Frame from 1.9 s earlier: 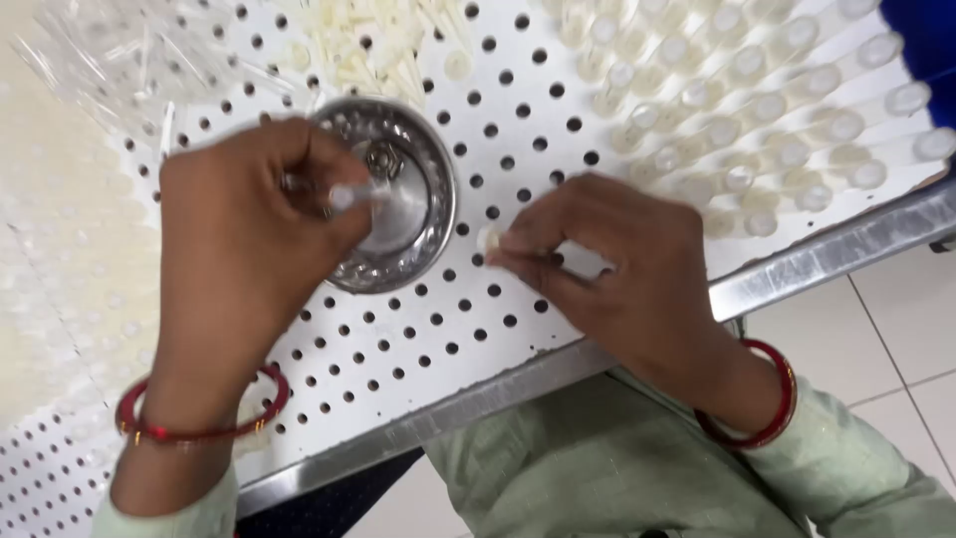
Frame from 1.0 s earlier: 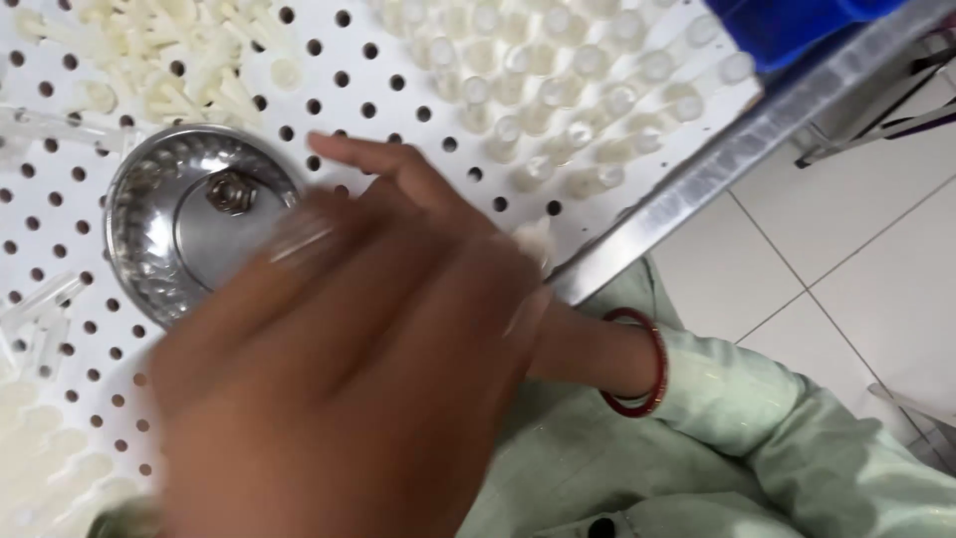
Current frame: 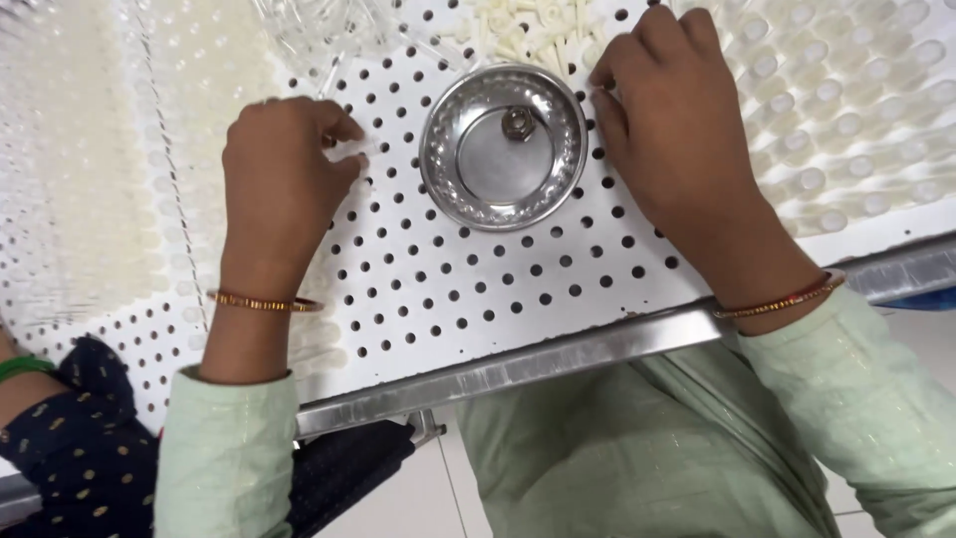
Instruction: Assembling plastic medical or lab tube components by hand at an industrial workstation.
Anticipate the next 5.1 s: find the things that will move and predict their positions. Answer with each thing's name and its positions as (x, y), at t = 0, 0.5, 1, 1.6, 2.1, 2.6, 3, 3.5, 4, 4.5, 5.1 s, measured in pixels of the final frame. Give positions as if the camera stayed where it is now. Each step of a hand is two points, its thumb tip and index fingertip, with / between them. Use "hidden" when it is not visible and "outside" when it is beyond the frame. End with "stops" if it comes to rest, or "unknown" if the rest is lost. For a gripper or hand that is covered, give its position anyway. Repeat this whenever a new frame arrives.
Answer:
clear plastic tube: (345, 151) (461, 198) (517, 148) (516, 142) (285, 335) hidden hidden hidden hidden hidden hidden
white spike cap: hidden hidden hidden (600, 146) (328, 321) hidden hidden hidden hidden hidden hidden
clear plastic tube: hidden hidden hidden hidden hidden (315, 195) (317, 224) (477, 172) (503, 127) (546, 201) (259, 376)
white spike cap: hidden hidden hidden hidden hidden hidden hidden hidden (625, 223) (581, 209) (294, 365)
left hand: (357, 159)/(351, 132) (459, 206)/(479, 175) (508, 152)/(530, 120) (504, 140)/(501, 111) (312, 336)/(299, 298) (305, 337)/(314, 295) (326, 235)/(332, 210) (477, 185)/(494, 159) (505, 141)/(506, 115) (548, 216)/(538, 185) (287, 386)/(269, 362)

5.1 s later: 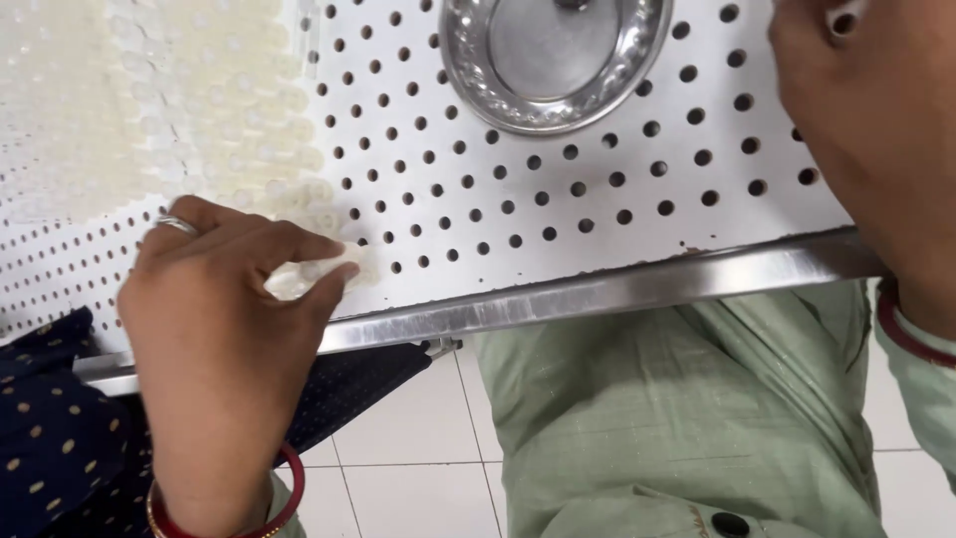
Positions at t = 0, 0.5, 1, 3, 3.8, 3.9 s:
clear plastic tube: hidden hidden (425, 19) (340, 232) hidden hidden
left hand: (344, 282)/(321, 253) (365, 181)/(345, 142) (440, 34)/outside (357, 237)/(341, 191) outside outside
right hand: (813, 43)/(824, 42) (707, 114)/(739, 91) (704, 138)/(768, 120) outside (689, 182)/(710, 146) (689, 179)/(713, 145)

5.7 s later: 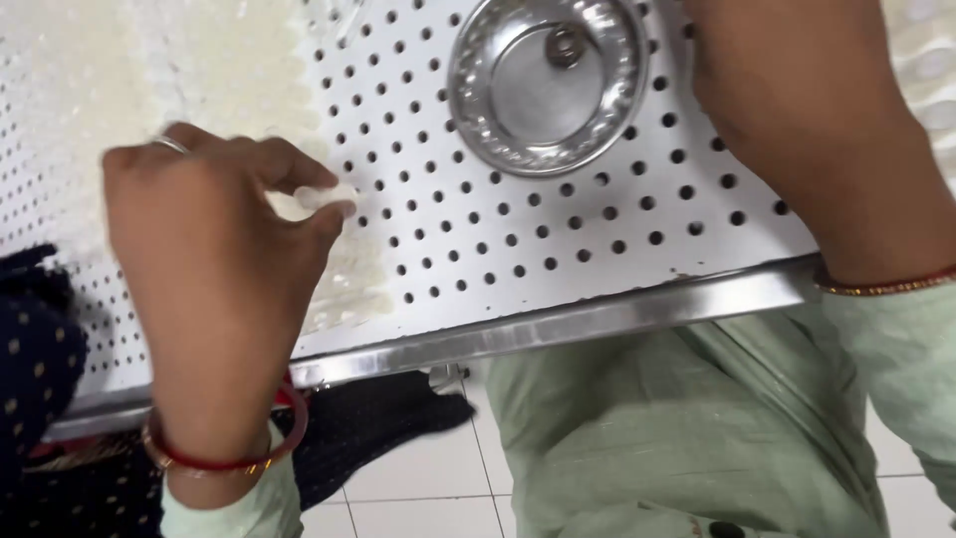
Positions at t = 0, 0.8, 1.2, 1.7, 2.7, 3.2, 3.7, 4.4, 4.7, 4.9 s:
clear plastic tube: hidden hidden hidden outside (593, 68) (353, 157) hidden hidden hidden hidden
white spike cap: hidden hidden hidden (684, 155) (700, 77) (384, 162) hidden hidden hidden hidden
clear plastic tube: hidden hidden hidden hidden hidden hidden hidden (421, 36) (520, 45) (522, 24)
white spike cap: hidden hidden hidden hidden hidden hidden hidden (735, 256) (696, 215) (688, 216)
left hand: (354, 207)/(326, 177) (355, 195)/(337, 171) (344, 150)/(310, 115) outside (607, 72)/(608, 31) (385, 172)/(364, 142) (388, 107)/(385, 64) (438, 49)/(429, 14) (521, 66)/(538, 27) (525, 50)/(548, 5)

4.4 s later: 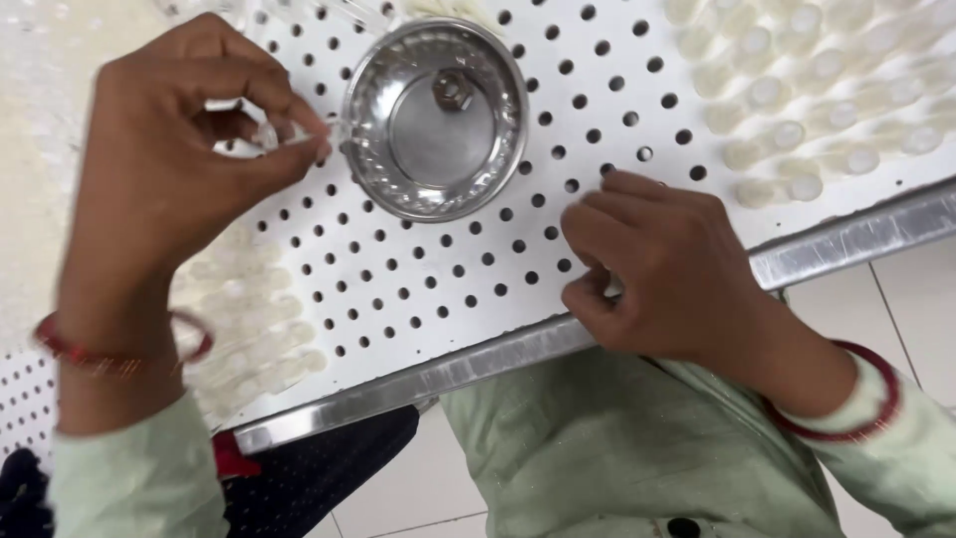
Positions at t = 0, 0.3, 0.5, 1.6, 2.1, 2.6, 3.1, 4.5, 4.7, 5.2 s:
clear plastic tube: (302, 134) (390, 134) (388, 116) (438, 230) (381, 237) (239, 228) hidden hidden hidden hidden
white spike cap: (612, 287) (574, 256) (566, 259) (515, 216) (447, 221) (269, 228) hidden hidden hidden hidden
clear plastic tube: hidden hidden hidden hidden hidden hidden hidden (445, 95) (462, 156) (453, 162)
white spike cap: hidden hidden hidden hidden hidden hidden hidden (575, 170) (542, 157) (523, 160)
left hand: (322, 142)/(305, 116) (397, 149)/(401, 118) (398, 135)/(405, 100) (439, 249)/(408, 216) (407, 243)/(380, 205) (274, 217)/(246, 218) (247, 42)/(231, 13) (463, 99)/(448, 72) (475, 154)/(472, 130) (462, 169)/(457, 146)
right hand: (588, 266)/(601, 259) (569, 261)/(598, 251) (563, 266)/(598, 260) (537, 230)/(550, 224) (474, 227)/(477, 229) unknown

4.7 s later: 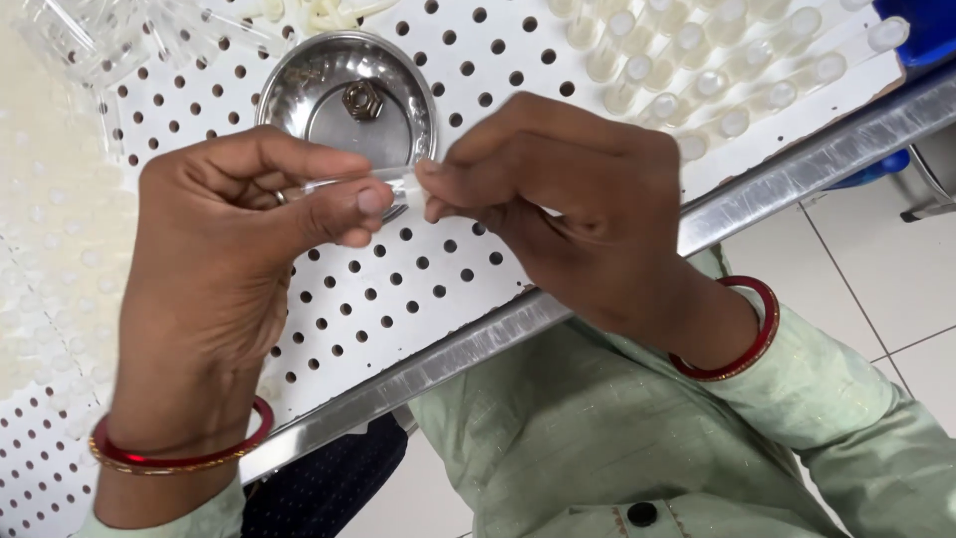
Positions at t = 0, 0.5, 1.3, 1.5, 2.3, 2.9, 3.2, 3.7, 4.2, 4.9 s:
clear plastic tube: (351, 191) (337, 201) (109, 265) hidden hidden hidden hidden hidden hidden hidden
white spike cap: (417, 184) (402, 188) (149, 258) hidden hidden hidden hidden hidden hidden hidden
clear plastic tube: hidden hidden hidden hidden (222, 63) (334, 113) (381, 158) (85, 196) hidden hidden
white spike cap: hidden hidden hidden hidden (480, 235) (479, 192) (443, 155) (125, 191) hidden hidden
left hand: (363, 187)/(358, 164) (347, 205)/(339, 184) (146, 255)/(108, 255) (185, 246)/(151, 223) (261, 81)/(238, 34) (351, 123)/(336, 93) (344, 152)/(348, 135) (141, 200)/(102, 178) (142, 175)/(120, 145) (163, 152)/(136, 77)

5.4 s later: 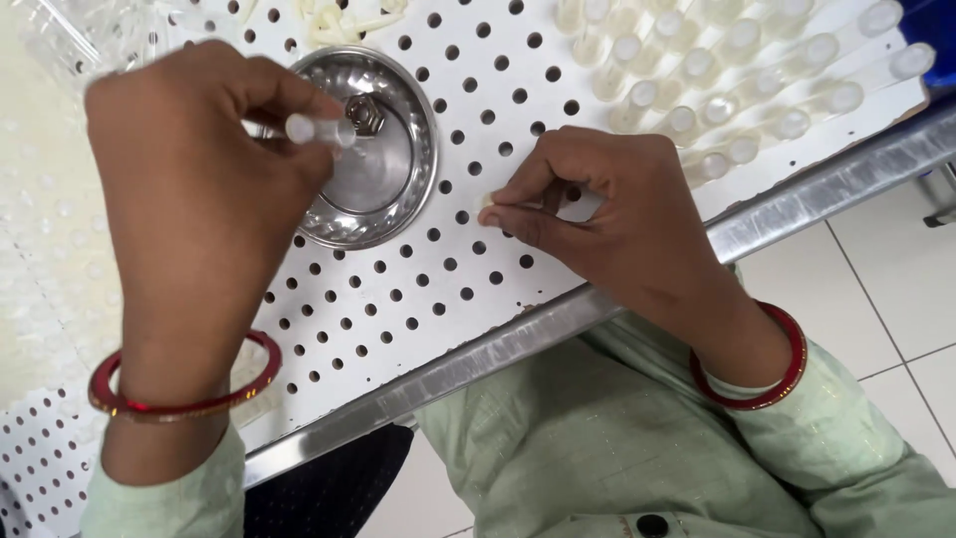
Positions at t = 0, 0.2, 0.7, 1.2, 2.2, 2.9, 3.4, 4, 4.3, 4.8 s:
clear plastic tube: (320, 131) (360, 131) (349, 190) (124, 230) hidden hidden hidden hidden hidden hidden
white spike cap: (490, 205) (494, 197) (408, 180) (157, 233) hidden hidden hidden hidden hidden hidden
clear plastic tube: hidden hidden hidden hidden (259, 72) (364, 114) (354, 105) (94, 107) stops
white spike cap: hidden hidden hidden hidden (547, 202) (480, 150) (416, 106) (127, 117) (127, 123) (130, 125)
left hand: (331, 144)/(333, 107) (364, 146)/(355, 104) (367, 201)/(337, 161) (147, 237)/(127, 230) (284, 90)/(256, 53) (355, 106)/(354, 83) (371, 119)/(350, 80) (124, 111)/(96, 96) (133, 125)/(94, 101) (133, 124)/(95, 96)
right hand: (490, 220)/(506, 208) (489, 212)/(493, 181) (441, 173)/(440, 162) (494, 49)/(480, 35) (518, 196)/(517, 177) (499, 163)/(505, 148) (451, 113)/(440, 95) (488, 44)/outside (470, 59)/outside (467, 39)/outside

